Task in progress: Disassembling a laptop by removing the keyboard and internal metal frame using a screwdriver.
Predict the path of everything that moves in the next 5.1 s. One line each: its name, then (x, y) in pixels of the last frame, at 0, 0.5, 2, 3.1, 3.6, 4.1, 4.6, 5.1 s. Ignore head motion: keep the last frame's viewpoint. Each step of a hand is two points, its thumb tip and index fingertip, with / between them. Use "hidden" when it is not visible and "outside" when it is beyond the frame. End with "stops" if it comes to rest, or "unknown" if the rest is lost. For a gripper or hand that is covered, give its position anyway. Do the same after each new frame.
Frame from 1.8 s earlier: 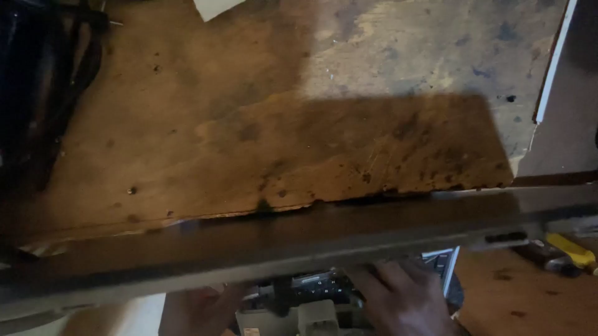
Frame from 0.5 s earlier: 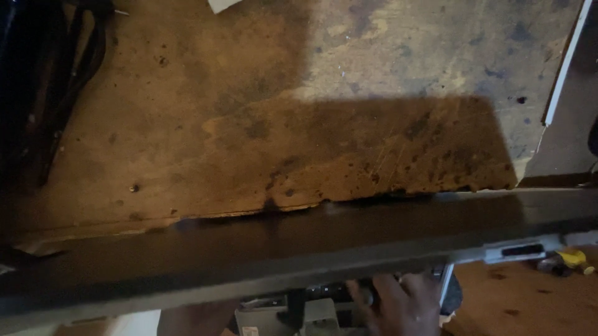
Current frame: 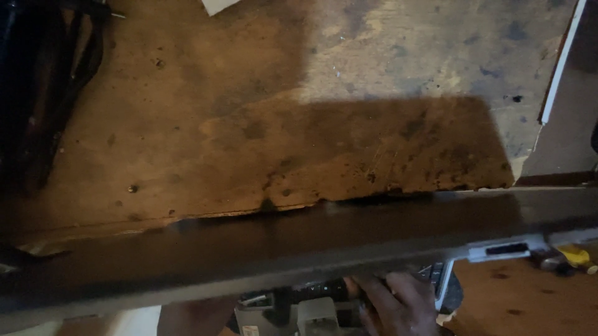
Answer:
silver laptop: hidden hidden (346, 261) (342, 274) (336, 251) (331, 255) (331, 264) (325, 232)
silver power button cover strip: hidden (333, 273) (348, 297) (360, 330) outside (327, 307) (326, 323) (349, 286)
green and black screwdriver: hidden hidden hidden hidden outside outside (525, 327) outside
orange display ribbon cable: hidden hidden (333, 205) (333, 205) (333, 205) (327, 189) (332, 198) (318, 179)
right hand: (364, 301)/(355, 268) (351, 312)/(344, 251) (385, 279)/(381, 267) (391, 323)/(404, 298) outside (571, 334)/outside (317, 264)/(319, 248) (567, 274)/(569, 260)

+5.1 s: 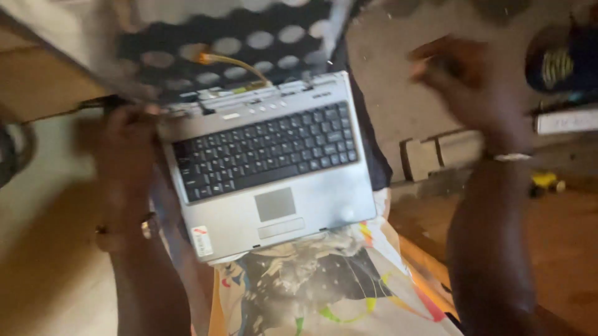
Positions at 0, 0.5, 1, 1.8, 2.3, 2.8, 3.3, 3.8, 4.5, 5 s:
silver laptop: (260, 126) (275, 123) (286, 120) (307, 113) (291, 120) (260, 125) (255, 123) (252, 122) stops
black laptop keyboard: (266, 152) (277, 152) (289, 148) (288, 146) (278, 151) (268, 151) stops
silver power button cover strip: (256, 110) (292, 105) (310, 100) (320, 101) (295, 107) (255, 115) (250, 113) stops
green and black screwdriver: (447, 65) (379, 90) (385, 100) (394, 122) (376, 112) (365, 116) (355, 108) (356, 106) (354, 110) (355, 104)
orange display ribbon cable: (234, 63) (238, 65) (245, 60) (260, 58) (241, 62) (230, 61) (235, 62) (248, 61) stops
left hand: (155, 118)/(151, 111) (173, 97)/(175, 113) (170, 103)/(175, 118) (418, 229)/(418, 180) (377, 230)/(383, 205) (189, 195)/(183, 178) (182, 190)/(171, 176) (155, 188)/(159, 173) (168, 188)/(167, 185) (164, 169)/(159, 182)
right hand: (420, 64)/(419, 56) (363, 98)/(366, 107) (369, 109)/(379, 124) (371, 111)/(370, 131) (357, 123)/(374, 138) (349, 129)/(346, 127) (343, 124)/(338, 117) (343, 123)/(340, 113) (341, 125)/(349, 118) (340, 115)/(344, 109)

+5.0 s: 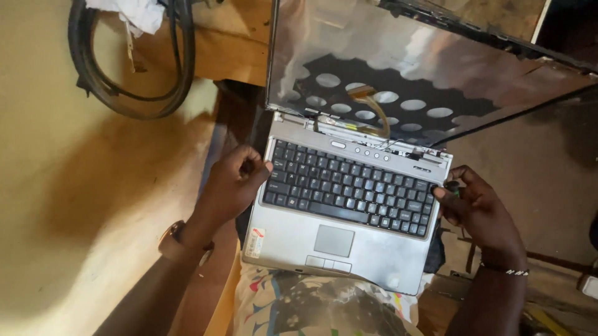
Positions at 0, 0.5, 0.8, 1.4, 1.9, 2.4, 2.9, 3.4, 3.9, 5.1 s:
silver laptop: (356, 161) (357, 167) (360, 167) (361, 161) (356, 160) (364, 159) (373, 156) (366, 157) (362, 157) (358, 159)
silver power button cover strip: (360, 152) (361, 155) (362, 153) (360, 148) (358, 144) (362, 136) (362, 136) (362, 136) (362, 136) (361, 142)
green and black screwdriver: (454, 189) (476, 173) (466, 171) (445, 165) (452, 163) (497, 189) (474, 191) (463, 180) (462, 176) (459, 177)
left hand: (269, 166)/(258, 174) (272, 157)/(266, 153) (277, 152)/(275, 130) (285, 147)/(280, 116) (310, 161)/(300, 166) (330, 171)/(333, 151) (348, 170)/(352, 151) (344, 161)/(349, 139) (339, 161)/(345, 146) (289, 138)/(283, 141)
right hand: (435, 192)/(439, 188) (454, 173)/(455, 171) (430, 192)/(452, 153) (421, 176)/(434, 149) (421, 161)/(437, 142) (479, 178)/(470, 172) (451, 182)/(447, 169) (438, 176)/(440, 169) (436, 171)/(441, 171) (434, 175)/(437, 172)

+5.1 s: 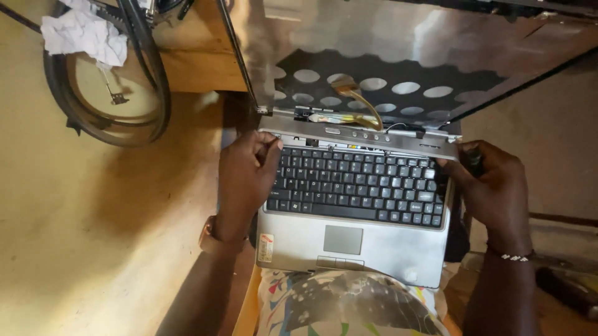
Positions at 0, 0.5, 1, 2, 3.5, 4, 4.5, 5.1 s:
left hand: (279, 143)/(275, 146) (274, 143)/(271, 148) (274, 144)/(268, 134) (279, 143)/(278, 144) (281, 140)/(275, 143) (276, 147)/(271, 149) (281, 174)/(269, 137) (270, 168)/(277, 141)
right hand: (444, 161)/(447, 157) (448, 164)/(450, 156) (449, 160)/(452, 149) (447, 161)/(458, 167) (393, 195)/(392, 168) (321, 179)/(313, 154) (315, 179)/(308, 156) (307, 174)/(307, 152)

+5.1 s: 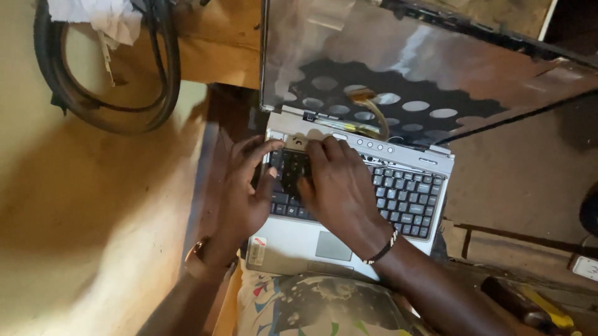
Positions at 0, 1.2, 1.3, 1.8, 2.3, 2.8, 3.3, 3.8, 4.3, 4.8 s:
silver laptop: (355, 161) (353, 161) (352, 159) (352, 160) (359, 164) (356, 166) (364, 166) (364, 169) (362, 167) (359, 165)
green and black screwdriver: hidden hidden hidden hidden hidden (543, 205) (471, 226) (472, 209) (481, 193) (467, 190)
left hand: (270, 170)/(281, 144) (259, 166)/(261, 136) (258, 167)/(262, 137) (252, 167)/(257, 137) (269, 171)/(274, 167) (280, 174)/(277, 137) (287, 168)/(293, 139) (285, 169)/(294, 142) (275, 172)/(278, 138) (275, 183)/(272, 165)
right hand: (306, 179)/(307, 157) (294, 160)/(303, 152) (300, 156)/(304, 149) (304, 155)/(304, 150) (312, 161)/(302, 148) (544, 197)/(507, 185) (438, 243)/(449, 205) (439, 212)/(451, 173) (445, 182)/(462, 152) (439, 183)/(453, 173)

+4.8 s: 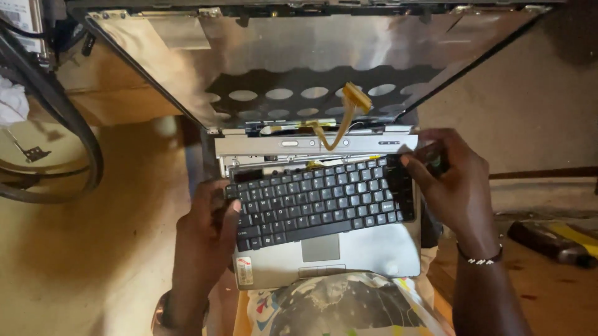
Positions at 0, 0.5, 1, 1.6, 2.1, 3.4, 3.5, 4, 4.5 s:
black laptop keyboard: (320, 202) (319, 203) (327, 209) (331, 222) (329, 242) (326, 254) stops
green and black screwdriver: (434, 161) (431, 178) (452, 192) (474, 213) (474, 234) (444, 226) (447, 222) (400, 188) (381, 184)
left hand: (233, 206)/(227, 186) (233, 211)/(223, 194) (240, 208)/(235, 185) (236, 232)/(229, 229) (231, 270)/(237, 261) (239, 259)/(270, 259) (226, 257)/(266, 253) (283, 184)/(292, 150) (287, 176)/(299, 148)
right hand: (403, 160)/(415, 146) (396, 186)/(407, 183) (424, 211)/(423, 203) (443, 235)/(419, 208) (454, 262)/(423, 242) (435, 250)/(403, 239) (437, 248)/(410, 236) (385, 198)/(365, 157) (369, 186)/(347, 149)

